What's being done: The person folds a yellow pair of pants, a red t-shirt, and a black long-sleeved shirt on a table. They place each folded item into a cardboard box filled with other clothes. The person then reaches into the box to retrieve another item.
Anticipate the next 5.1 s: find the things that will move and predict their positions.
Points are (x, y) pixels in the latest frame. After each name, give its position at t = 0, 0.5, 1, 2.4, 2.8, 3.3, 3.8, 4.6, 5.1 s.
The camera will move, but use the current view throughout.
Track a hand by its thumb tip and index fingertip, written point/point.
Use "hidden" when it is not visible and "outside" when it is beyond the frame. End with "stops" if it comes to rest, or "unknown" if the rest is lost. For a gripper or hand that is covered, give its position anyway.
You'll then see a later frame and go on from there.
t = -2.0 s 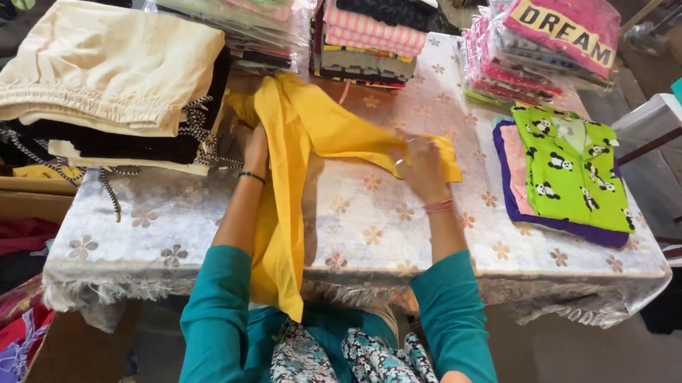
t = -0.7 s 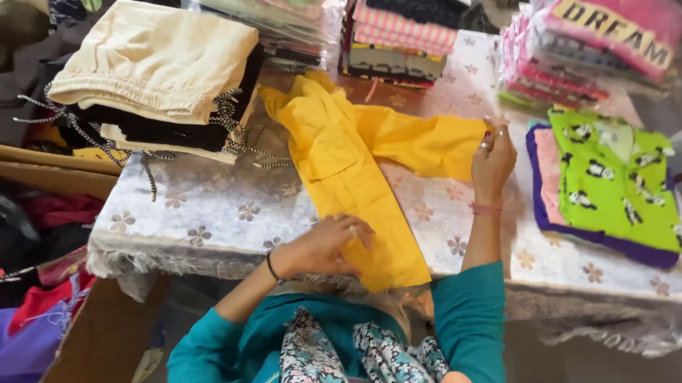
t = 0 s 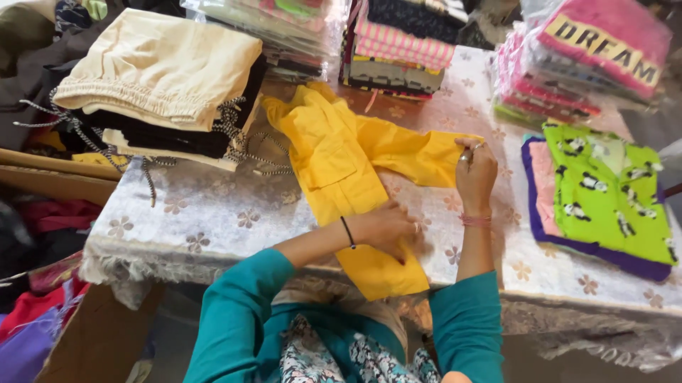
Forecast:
yellow pants: (352, 165) (347, 150) (348, 146) (452, 140) (445, 223) (455, 238) (421, 138) (441, 158) (452, 177)
left hand: (401, 263)/(416, 245) (433, 154)/(429, 147) (429, 161)/(422, 154) (326, 115)/(322, 115) (317, 244)/(313, 226) (335, 238)/(321, 221) (286, 110)/(265, 86) (285, 126)/(299, 105) (281, 144)/(273, 132)
right hand: (470, 150)/(461, 141) (471, 156)/(451, 146) (451, 169)/(453, 164) (604, 182)/(610, 178) (637, 207)/(638, 206) (646, 227)/(658, 222) (600, 150)/(612, 139) (625, 145)/(649, 142) (647, 178)/(657, 159)

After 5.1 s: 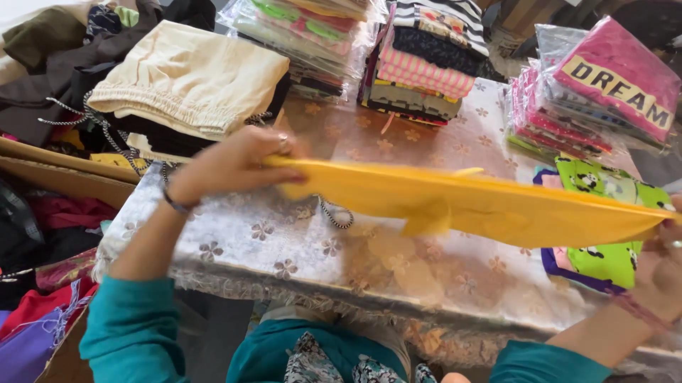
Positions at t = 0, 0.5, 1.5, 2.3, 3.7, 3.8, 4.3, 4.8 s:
yellow pants: (464, 202) (419, 125) (392, 206) (391, 203) (393, 194) (393, 194) (402, 201) (375, 191)
left hand: (304, 160)/(296, 149) (297, 115)/(303, 106) (377, 188)/(379, 159) (324, 170)/(315, 154) (384, 233)/(385, 187) (382, 240)/(387, 191) (388, 239)/(394, 185) (362, 161)/(376, 167)
right hand: (651, 214)/(660, 196) (563, 172)/(564, 166) (403, 198)/(413, 173) (501, 196)/(515, 196) (400, 205)/(403, 177) (419, 193)/(429, 169) (506, 205)/(533, 214) (436, 185)/(431, 167)

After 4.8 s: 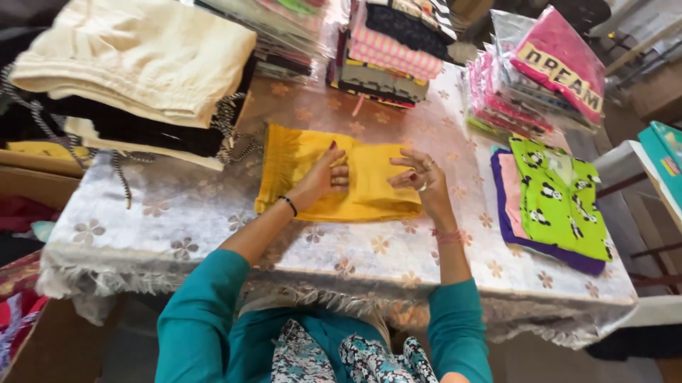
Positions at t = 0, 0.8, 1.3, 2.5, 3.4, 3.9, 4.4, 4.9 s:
yellow pants: (350, 179) (327, 168) (330, 175) (380, 179) (365, 116) outside (160, 30) (162, 32)
left hand: (333, 147)/(345, 153) (371, 208)/(370, 173) (283, 163)/(247, 153) (395, 179)/(381, 147) (361, 89)/(346, 73) (186, 9)/outside (163, 106)/(172, 71) (21, 174)/(5, 157)
right hand: (409, 171)/(404, 154) (381, 163)/(393, 142) (342, 198)/(344, 161) (399, 169)/(408, 167) (413, 161)/(399, 154) (406, 166)/(395, 158) (397, 171)/(384, 162) (400, 161)/(392, 153)

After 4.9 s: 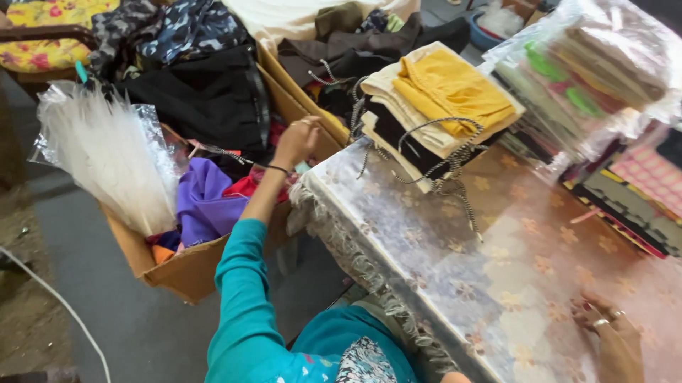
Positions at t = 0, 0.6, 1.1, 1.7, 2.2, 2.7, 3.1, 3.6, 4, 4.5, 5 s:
dark red t-shirt: (277, 136) (277, 136) (287, 128) (388, 234) (493, 279) (564, 269) (625, 259) outside (517, 315) (505, 310) (512, 292)
left hand: (316, 132)/(317, 120) (289, 161)/(279, 155) (292, 133)/(290, 131) (552, 299)/(546, 300) (571, 340)/(585, 321) (527, 199)/(544, 195) (605, 171)/(622, 163) (555, 182)/(570, 191) (548, 249)/(556, 242) (517, 200)/(519, 185) (513, 200)/(502, 177)
right hand: (590, 311)/(584, 296) (585, 306)/(582, 300) (592, 312)/(588, 305) (560, 306)/(538, 287) outside outside outside outside (663, 344)/(663, 333) (657, 310)/(670, 315) (667, 326)/(676, 341)

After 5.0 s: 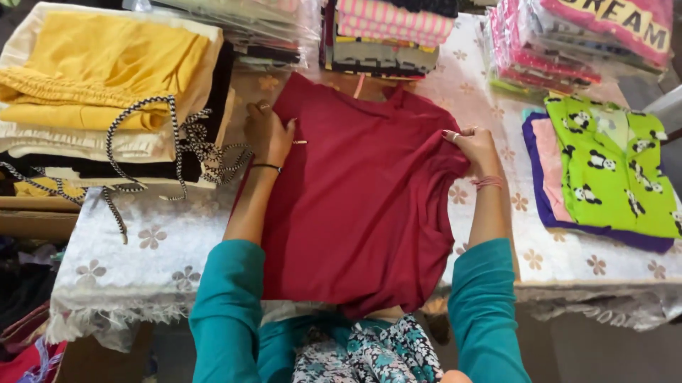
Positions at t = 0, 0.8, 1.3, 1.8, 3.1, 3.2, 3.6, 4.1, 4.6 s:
dark red t-shirt: (352, 197) (358, 198) (378, 203) (398, 2) (376, 190) (376, 190) (381, 185) (394, 181) (392, 198)
left hand: (292, 120)/(266, 107) (280, 115)/(269, 90) (259, 92)/(264, 66) unknown
right hand: (447, 130)/(457, 135) (476, 156)/(483, 138) (566, 168)/(560, 146) (672, 73)/(669, 54) (420, 156)/(430, 133) (428, 150)/(439, 131) (436, 104)/(453, 102) (512, 132)/(504, 124) (479, 186)/(474, 168)

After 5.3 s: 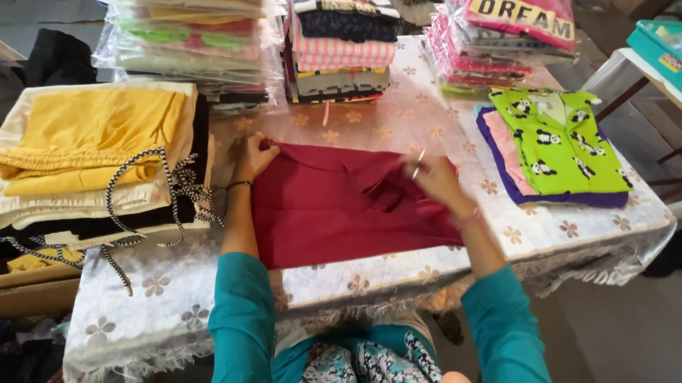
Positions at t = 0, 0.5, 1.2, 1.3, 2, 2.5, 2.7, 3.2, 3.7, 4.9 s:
dark red t-shirt: (346, 204) (357, 209) (350, 177) (345, 179) (340, 178) (342, 171) (344, 172) (336, 168) (331, 174) (337, 169)
left hand: (275, 150)/(270, 141) (278, 167)/(281, 168) (250, 149)/(247, 141) (258, 147)/(244, 130) (263, 158)/(266, 156) (300, 155)/(286, 131) (269, 145)/(256, 133) (244, 136)/(240, 127) (355, 182)/(358, 175) (327, 173)/(317, 166)
right hand: (407, 168)/(403, 163) (455, 174)/(447, 176) (439, 126)/(443, 117) (425, 135)/(434, 121) (390, 166)/(385, 165) (397, 145)/(402, 129) (418, 131)/(430, 119) (421, 122)/(425, 115) (400, 202)/(391, 182) (430, 147)/(435, 147)

